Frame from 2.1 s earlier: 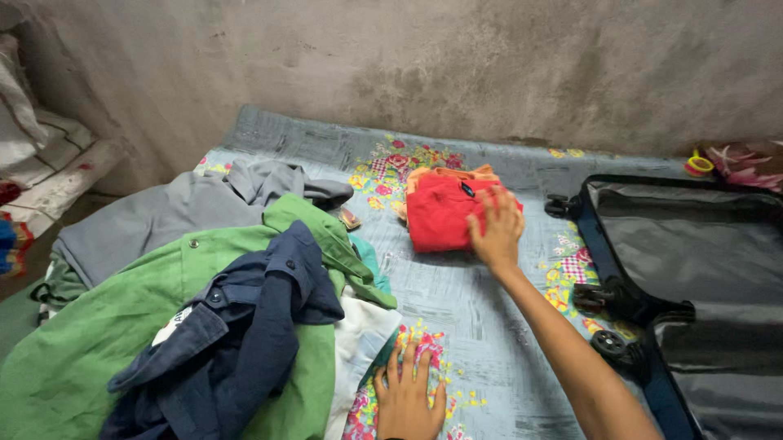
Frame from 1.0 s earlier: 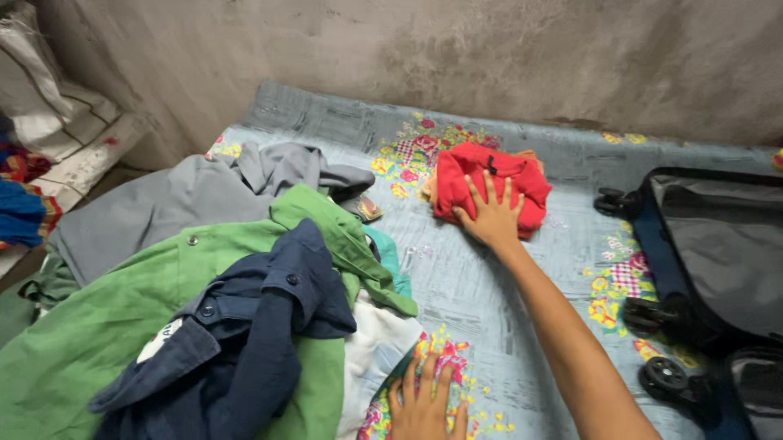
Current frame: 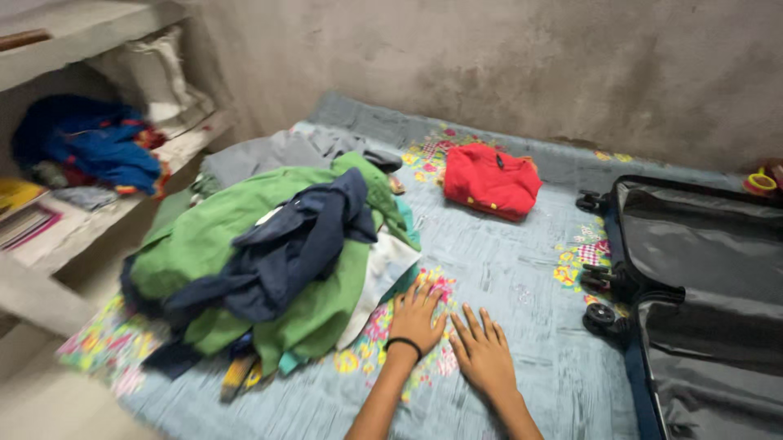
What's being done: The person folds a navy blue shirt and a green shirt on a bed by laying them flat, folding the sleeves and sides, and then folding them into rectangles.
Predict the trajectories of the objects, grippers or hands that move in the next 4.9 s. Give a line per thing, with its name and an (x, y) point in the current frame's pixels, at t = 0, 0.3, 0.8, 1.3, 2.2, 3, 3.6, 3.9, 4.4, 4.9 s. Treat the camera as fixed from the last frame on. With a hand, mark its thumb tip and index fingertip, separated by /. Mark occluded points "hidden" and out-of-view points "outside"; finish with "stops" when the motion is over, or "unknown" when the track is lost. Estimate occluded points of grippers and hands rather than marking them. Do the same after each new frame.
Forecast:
navy blue shirt: (288, 251) (288, 251) (288, 251) (288, 251) (372, 341) outside (504, 410) outside (415, 413) (380, 410)
left hand: (444, 318)/(438, 293) (426, 353)/(425, 321) outside/(367, 399) (344, 399)/(338, 378) (277, 427)/(265, 408) outside (433, 398)/(432, 385) outside (425, 176)/(423, 148) (393, 310)/(428, 271)
right hand: (452, 342)/(453, 314) (453, 387)/(455, 354) outside/(413, 422) (395, 409)/(388, 380) (459, 332)/(450, 309) outside outside outside outside outside/(499, 439)

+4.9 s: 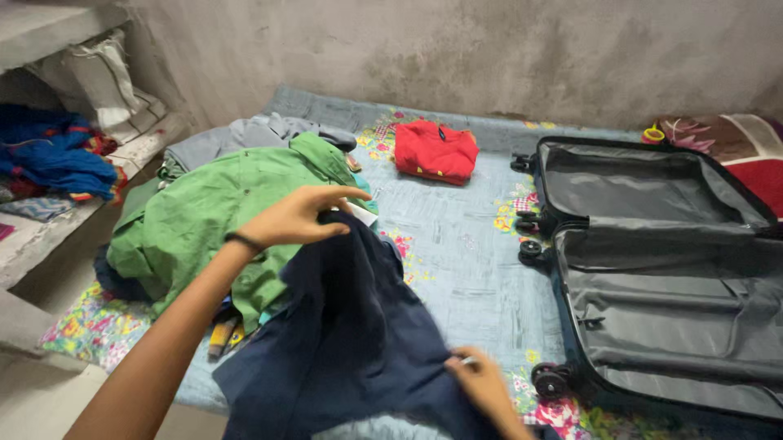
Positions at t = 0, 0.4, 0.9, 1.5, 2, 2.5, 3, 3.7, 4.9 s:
navy blue shirt: (349, 348) (402, 260) (407, 291) (390, 309) (394, 309) (403, 346) (405, 341) (399, 335) (404, 339)
left hand: (343, 237)/(368, 202) (329, 126)/(328, 90) (361, 335)/(358, 300) (301, 371)/(294, 364) (277, 365)/(284, 361) outside/(264, 435) (431, 430)/(421, 391) (460, 432)/(451, 393) (566, 389)/(554, 364)
right hand: (451, 367)/(454, 359) (546, 204)/(547, 198) (438, 376)/(451, 343) (430, 437)/(429, 413) (465, 416)/(458, 408) outside outside/(525, 419) (612, 425)/(603, 413) (582, 399)/(560, 394)

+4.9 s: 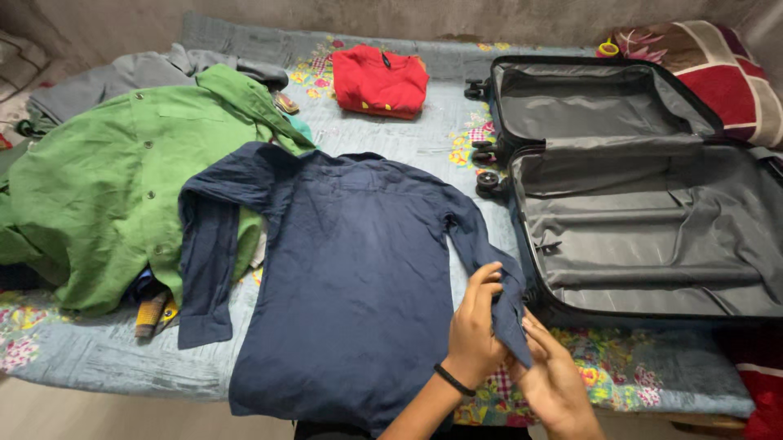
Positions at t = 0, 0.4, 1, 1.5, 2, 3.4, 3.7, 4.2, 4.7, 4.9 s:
navy blue shirt: (355, 281) (351, 282) (349, 275) (350, 275) (350, 275) (351, 266) stops
left hand: (513, 309)/(501, 287) (502, 317)/(493, 273) (446, 301)/(440, 275) (442, 299)/(437, 275) (443, 302)/(439, 276) (456, 268)/(445, 240) (453, 268)/(443, 245) (450, 270)/(442, 245) (433, 253)/(431, 238) (419, 242)/(411, 228)
right hand: (530, 315)/(510, 313) (605, 172)/(610, 155) (529, 105)/(527, 88) (579, 108)/(576, 97) (714, 119)/(699, 112) (547, 197)/(547, 190) (558, 172)/(570, 152) (441, 175)/(432, 160) (451, 212)/(453, 201) (455, 205)/(475, 188)

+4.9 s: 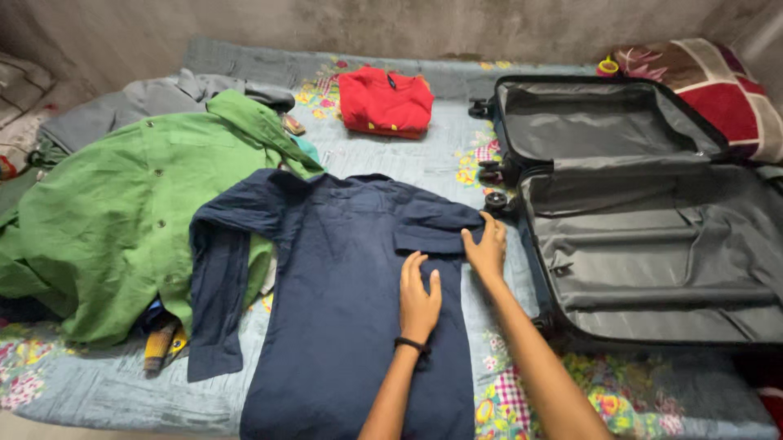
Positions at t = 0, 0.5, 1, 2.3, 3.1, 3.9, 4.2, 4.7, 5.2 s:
navy blue shirt: (361, 299) (363, 298) (357, 290) (370, 295) (382, 299) (361, 302) (373, 292) (358, 299) (361, 303)
left hand: (434, 272)/(424, 257) (423, 233)/(390, 224) (418, 229)/(410, 221) (329, 367)/(332, 346) (318, 368)/(324, 362) outside/(27, 297) outside/(22, 256) (205, 424)/(191, 395) outside/(195, 401)
right hand: (466, 230)/(486, 213) (489, 214)/(494, 212) (492, 219)/(496, 217) (338, 364)/(338, 320) (340, 378)/(325, 359) (402, 388)/(393, 386) (408, 385)/(399, 383) (399, 394)/(392, 393) (407, 394)/(401, 391)

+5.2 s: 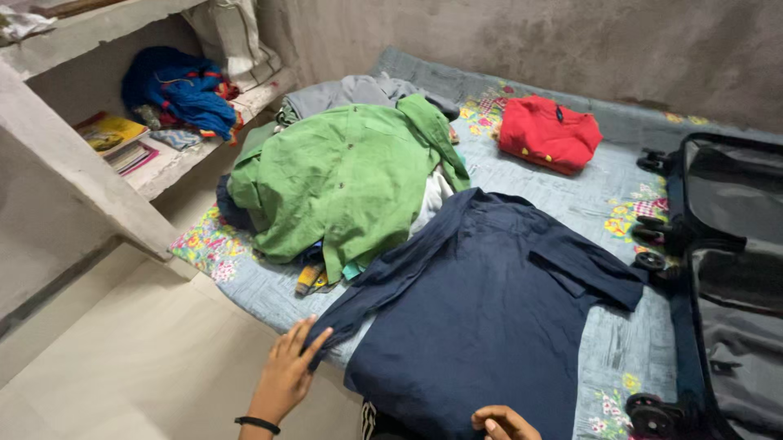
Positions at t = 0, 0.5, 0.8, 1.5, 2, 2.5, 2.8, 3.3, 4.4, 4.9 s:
navy blue shirt: (483, 308) (485, 309) (487, 295) (471, 283) (474, 284) (482, 278) (490, 283) (490, 282) (491, 291) (490, 296)
left hand: (306, 368)/(329, 326) (247, 257)/(250, 243) (230, 154)/(240, 156) (332, 195)/(335, 178) (310, 181)/(299, 169) (305, 174)/(301, 163) (344, 180)/(338, 169) (346, 184)/(334, 175) (437, 239)/(438, 217) (423, 204)/(427, 202)
right hand: (488, 416)/(481, 411) (444, 355)/(436, 347) (365, 217)/(360, 199) (353, 205)/(345, 191) (362, 191)/(359, 183) (342, 229)/(344, 201) (365, 173)/(361, 166) (372, 179)/(363, 178) (441, 211)/(434, 213) (467, 201)/(453, 196)

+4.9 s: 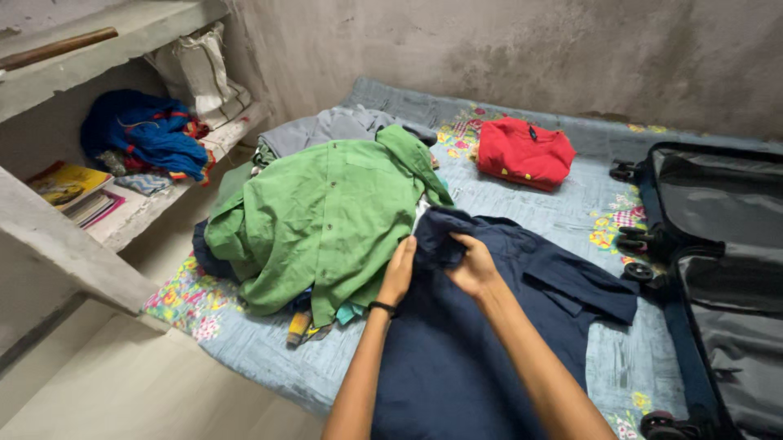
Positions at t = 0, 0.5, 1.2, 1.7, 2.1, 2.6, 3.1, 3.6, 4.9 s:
navy blue shirt: (489, 330) (491, 330) (491, 332) (490, 334) (492, 334) (491, 352) (493, 356) (502, 380) (521, 375)
left hand: (410, 241)/(413, 236) (429, 241)/(421, 229) (444, 243)/(436, 229) (464, 258)/(451, 227) (469, 268)/(461, 237) (467, 299)/(461, 262) outside/(391, 399) outside (424, 393)/(416, 385)
right hand: (454, 234)/(440, 230) (451, 238)/(438, 235) (486, 254)/(493, 245) (520, 272)/(525, 261) (493, 288)/(500, 263) (493, 333)/(498, 302) outside outside outside

